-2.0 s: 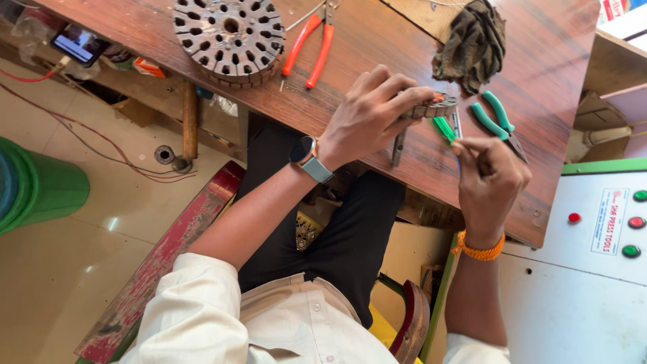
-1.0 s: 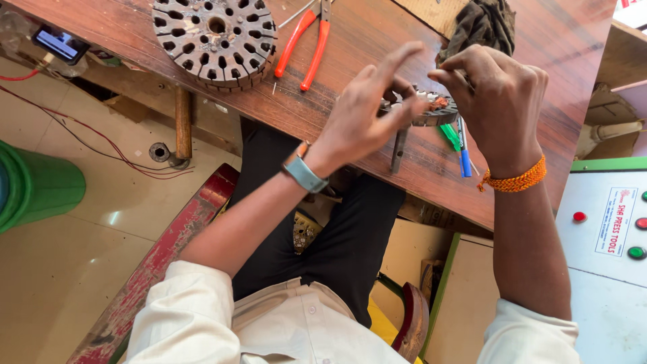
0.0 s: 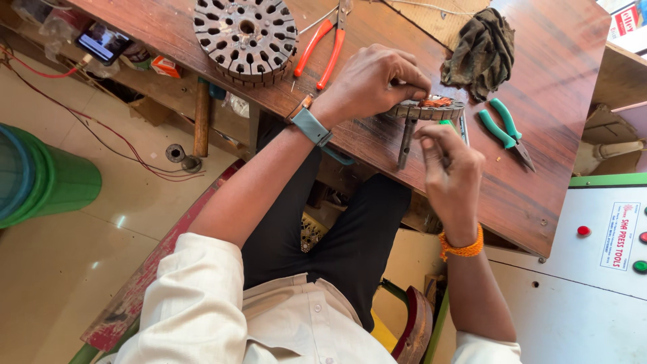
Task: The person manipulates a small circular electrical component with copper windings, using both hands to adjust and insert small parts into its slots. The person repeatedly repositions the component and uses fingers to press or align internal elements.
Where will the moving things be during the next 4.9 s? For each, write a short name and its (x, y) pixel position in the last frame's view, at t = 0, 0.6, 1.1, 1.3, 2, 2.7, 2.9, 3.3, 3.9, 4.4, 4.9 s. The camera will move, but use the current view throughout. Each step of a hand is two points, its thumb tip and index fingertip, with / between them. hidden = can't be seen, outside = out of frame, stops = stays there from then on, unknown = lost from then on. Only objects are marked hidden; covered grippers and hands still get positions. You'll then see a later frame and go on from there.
small slotted stator with copper windings and shaft: (423, 107) (427, 108) (425, 115) (426, 116) (431, 114) (425, 117) (426, 113) (427, 110) (428, 117) (430, 118) (431, 122)
left hand: (419, 97)/(425, 90) (423, 124)/(439, 95) (422, 123)/(434, 96) (422, 129)/(435, 98) (427, 129)/(437, 97) (425, 107)/(433, 97) (420, 103)/(426, 96) (430, 124)/(439, 89) (418, 132)/(436, 105) (440, 124)/(436, 77) (437, 105)/(438, 97)
right hand: (425, 139)/(421, 137) (466, 146)/(470, 147) (454, 101)/(458, 102) (460, 108)/(463, 111) (463, 77)/(463, 80) (445, 129)/(447, 128) (424, 145)/(424, 140) (415, 171)/(412, 167) (465, 108)/(474, 116) (457, 73)/(456, 72) (449, 91)/(456, 95)

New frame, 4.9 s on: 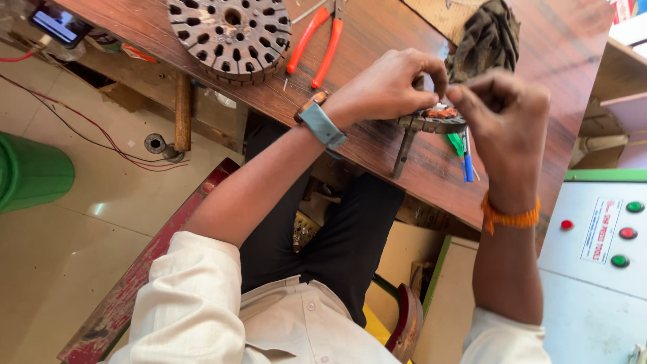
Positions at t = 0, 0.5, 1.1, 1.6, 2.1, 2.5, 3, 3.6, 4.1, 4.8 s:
left hand: (435, 101)/(437, 92) (426, 100)/(433, 92) (430, 102)/(429, 89) (430, 132)/(449, 106) (421, 136)/(444, 108) (418, 139)/(445, 111) (422, 140)/(446, 113) (445, 100)/(433, 82) (421, 101)/(432, 99) (429, 130)/(447, 98)
right hand: (450, 90)/(458, 94) (445, 137)/(442, 129) (416, 158)/(409, 151) (480, 153)/(481, 160) (464, 100)/(461, 98) (468, 102)/(470, 108) (480, 85)/(477, 89) (460, 68)/(466, 70) (435, 142)/(435, 137) (457, 164)/(457, 162)

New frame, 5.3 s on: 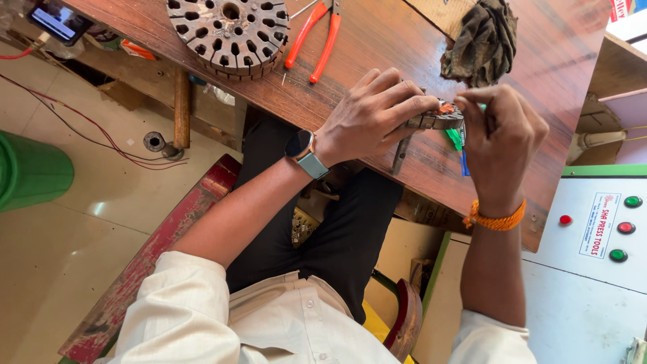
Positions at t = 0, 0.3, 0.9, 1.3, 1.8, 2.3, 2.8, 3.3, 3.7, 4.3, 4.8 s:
left hand: (417, 131)/(437, 99) (438, 120)/(418, 99) (419, 96)/(429, 88) (422, 91)/(429, 86) (424, 98)/(431, 77) (422, 128)/(444, 107) (423, 134)/(441, 106) (422, 131)/(437, 104) (421, 131)/(436, 101) (449, 109)/(423, 95) (420, 94)/(426, 85)
right hand: (459, 94)/(467, 101) (448, 71)/(459, 76) (454, 132)/(454, 137) (443, 135)/(433, 125) (412, 158)/(401, 148) (468, 142)/(471, 143) (459, 110)/(465, 112) (459, 111)/(470, 115) (463, 113)/(475, 116) (447, 77)/(460, 81) (453, 135)/(448, 129)

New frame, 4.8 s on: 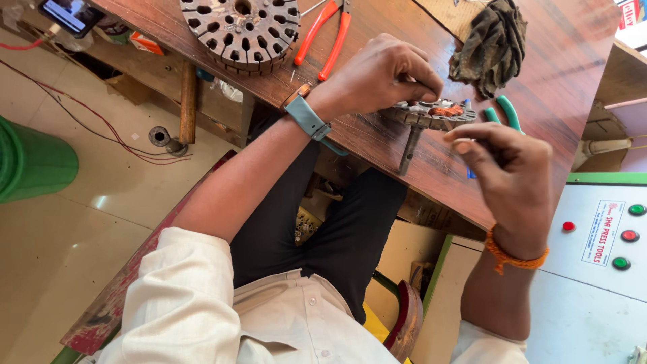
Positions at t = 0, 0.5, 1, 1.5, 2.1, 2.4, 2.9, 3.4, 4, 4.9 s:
left hand: (428, 96)/(435, 87) (433, 100)/(443, 94) (426, 99)/(435, 95) (419, 99)/(430, 93) (432, 132)/(452, 105) (432, 135)/(447, 105) (434, 138)/(451, 106) (442, 95)/(452, 89) (427, 102)/(439, 93) (430, 128)/(452, 101)
right hand: (461, 138)/(456, 132) (446, 127)/(444, 123) (441, 131)/(443, 127) (423, 143)/(423, 136) (481, 157)/(485, 162) (473, 118)/(480, 121) (463, 80)/(469, 86) (456, 113)/(457, 116) (435, 148)/(427, 140) (456, 179)/(455, 173)

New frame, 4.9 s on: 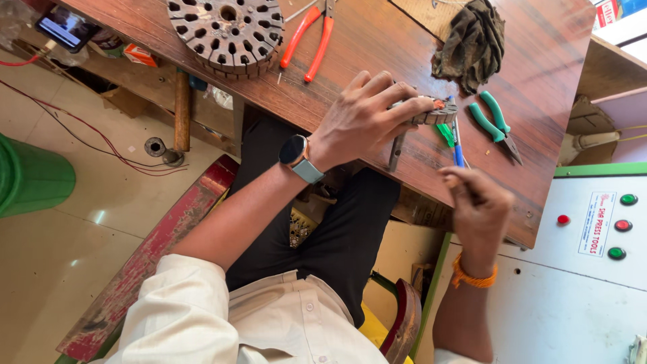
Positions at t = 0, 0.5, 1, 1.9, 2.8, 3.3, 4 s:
left hand: (416, 126)/(435, 98) (414, 123)/(430, 97) (437, 102)/(410, 95) (412, 109)/(419, 81) (402, 138)/(413, 93) (402, 128)/(406, 100) (414, 123)/(415, 97)
right hand: (445, 175)/(444, 170) (463, 89)/(461, 96) (434, 70)/(438, 70) (389, 171)/(386, 168) (430, 170)/(429, 169) (449, 127)/(455, 133) (461, 130)/(467, 138)

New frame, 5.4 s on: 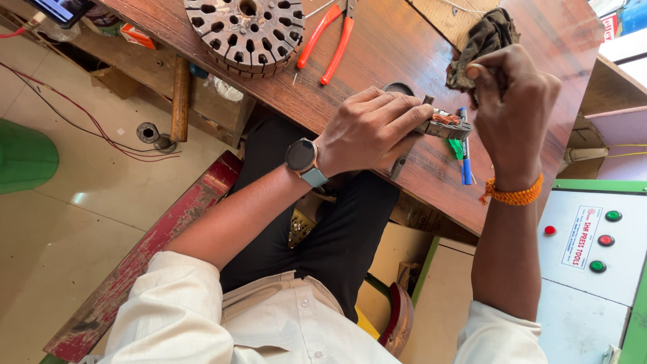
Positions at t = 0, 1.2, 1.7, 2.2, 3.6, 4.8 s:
left hand: (426, 137)/(429, 105) (419, 102)/(421, 87) (423, 132)/(450, 105) (417, 132)/(438, 105) (419, 101)/(430, 98) (417, 134)/(443, 110)
right hand: (476, 64)/(475, 73) (421, 159)/(407, 145) (444, 172)/(442, 167) (465, 99)/(464, 96) (440, 148)/(432, 142) (472, 112)/(469, 116)

